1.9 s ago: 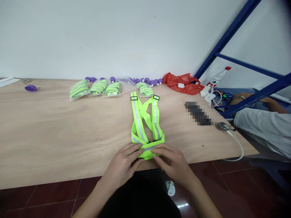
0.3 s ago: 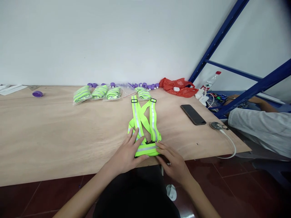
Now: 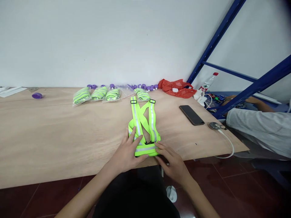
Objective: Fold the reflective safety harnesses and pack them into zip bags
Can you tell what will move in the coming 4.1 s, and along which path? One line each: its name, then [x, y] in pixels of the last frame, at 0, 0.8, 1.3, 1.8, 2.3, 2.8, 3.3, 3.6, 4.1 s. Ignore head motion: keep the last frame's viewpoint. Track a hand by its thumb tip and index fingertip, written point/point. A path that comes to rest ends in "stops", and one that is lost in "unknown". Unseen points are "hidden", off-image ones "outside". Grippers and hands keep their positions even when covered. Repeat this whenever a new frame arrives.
neon yellow reflective safety harness: [144, 129] [145, 129] [144, 130] [145, 130] [145, 134] [145, 134] [144, 136] stops
left hand: [147, 155]/[143, 136] [146, 155]/[138, 132] [145, 156]/[140, 135] [144, 158]/[142, 134] [145, 172]/[148, 146] [143, 165]/[148, 150] [145, 156]/[148, 151] [145, 170]/[147, 153] [141, 168]/[148, 153]
right hand: [159, 155]/[153, 151] [158, 155]/[153, 151] [158, 155]/[153, 151] [158, 155]/[153, 151] [156, 164]/[153, 156] [157, 163]/[153, 159] [156, 162]/[153, 155] [156, 162]/[153, 155] [157, 164]/[154, 158]

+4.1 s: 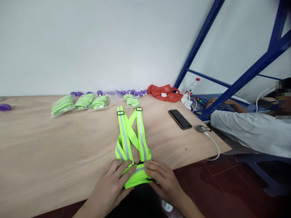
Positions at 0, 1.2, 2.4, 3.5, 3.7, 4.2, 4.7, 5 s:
neon yellow reflective safety harness: [133, 148] [131, 139] [131, 140] [132, 129] [131, 130] [131, 129] [131, 129] [129, 128]
left hand: [132, 184]/[138, 166] [136, 163]/[143, 153] [135, 169]/[142, 150] [126, 143]/[134, 136] [127, 136]/[133, 131] [126, 137]/[135, 136] [134, 145]/[135, 139] [134, 143]/[135, 138]
right hand: [148, 178]/[144, 172] [142, 145]/[140, 145] [146, 159]/[139, 154] [138, 135]/[135, 135] [137, 131]/[134, 132] [137, 129]/[141, 130] [138, 129]/[140, 131] [137, 131]/[134, 130]

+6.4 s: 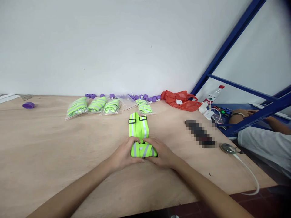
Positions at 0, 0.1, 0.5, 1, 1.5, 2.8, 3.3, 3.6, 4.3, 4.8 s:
left hand: [143, 161]/[140, 143] [142, 162]/[140, 143] [141, 162]/[142, 146] [141, 165]/[145, 150] [141, 162]/[146, 150] [140, 150]/[142, 139] [139, 149]/[140, 130] stops
right hand: [145, 157]/[142, 141] [145, 157]/[142, 141] [145, 164]/[142, 141] [147, 169]/[142, 140] [145, 161]/[144, 149] [148, 145]/[147, 139] [151, 140]/[148, 138] stops

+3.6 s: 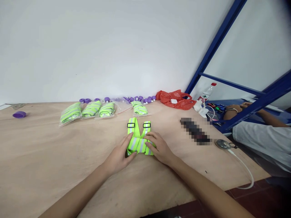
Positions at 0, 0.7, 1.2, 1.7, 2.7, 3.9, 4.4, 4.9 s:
neon yellow reflective safety harness: [140, 140] [140, 141] [141, 142] [141, 142] [140, 146] [140, 147] [141, 144] [142, 148]
left hand: [135, 152]/[135, 132] [135, 150]/[135, 133] [136, 150]/[134, 132] [136, 149]/[134, 133] [136, 149]/[135, 141] [135, 148]/[134, 137] stops
right hand: [146, 141]/[142, 139] [146, 142]/[143, 139] [146, 141]/[144, 138] [146, 143]/[144, 139] [145, 158]/[143, 144] [144, 156]/[141, 146] [146, 149]/[146, 149] [147, 145]/[152, 153]

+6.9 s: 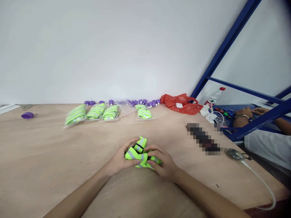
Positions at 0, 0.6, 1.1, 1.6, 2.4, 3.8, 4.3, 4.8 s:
neon yellow reflective safety harness: [141, 155] [143, 166] [143, 158] [142, 152] [148, 156] stops
left hand: [141, 161]/[141, 139] [142, 162]/[146, 152] [141, 152]/[142, 150] [139, 148]/[140, 146] [144, 160]/[152, 152] [142, 166]/[149, 160] stops
right hand: [149, 160]/[147, 159] [151, 164]/[149, 167] [150, 157]/[149, 136] [148, 154]/[142, 142] [144, 151]/[140, 146] [150, 145]/[147, 143] [151, 146]/[147, 144] [153, 140]/[149, 144]

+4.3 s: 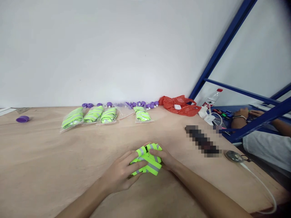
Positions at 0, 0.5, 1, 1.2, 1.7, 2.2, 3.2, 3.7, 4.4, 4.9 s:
neon yellow reflective safety harness: [147, 160] [148, 160] [147, 162] [147, 162] [150, 162] [151, 162] [146, 156] [147, 156] [149, 145] [149, 146]
left hand: [140, 171]/[148, 163] [139, 170]/[147, 164] [139, 172]/[148, 167] [140, 171]/[148, 166] [141, 172]/[150, 167] [142, 171]/[149, 168] [139, 165]/[146, 159] [141, 168]/[148, 161] [125, 140]/[130, 134] [124, 125]/[124, 121]
right hand: [149, 150]/[146, 147] [151, 144]/[147, 148] [148, 147]/[148, 147] [148, 148]/[147, 148] [151, 145]/[148, 141] [150, 147]/[147, 152] [151, 152]/[144, 144] [149, 152]/[145, 144] [154, 140]/[152, 132] [153, 141]/[151, 135]

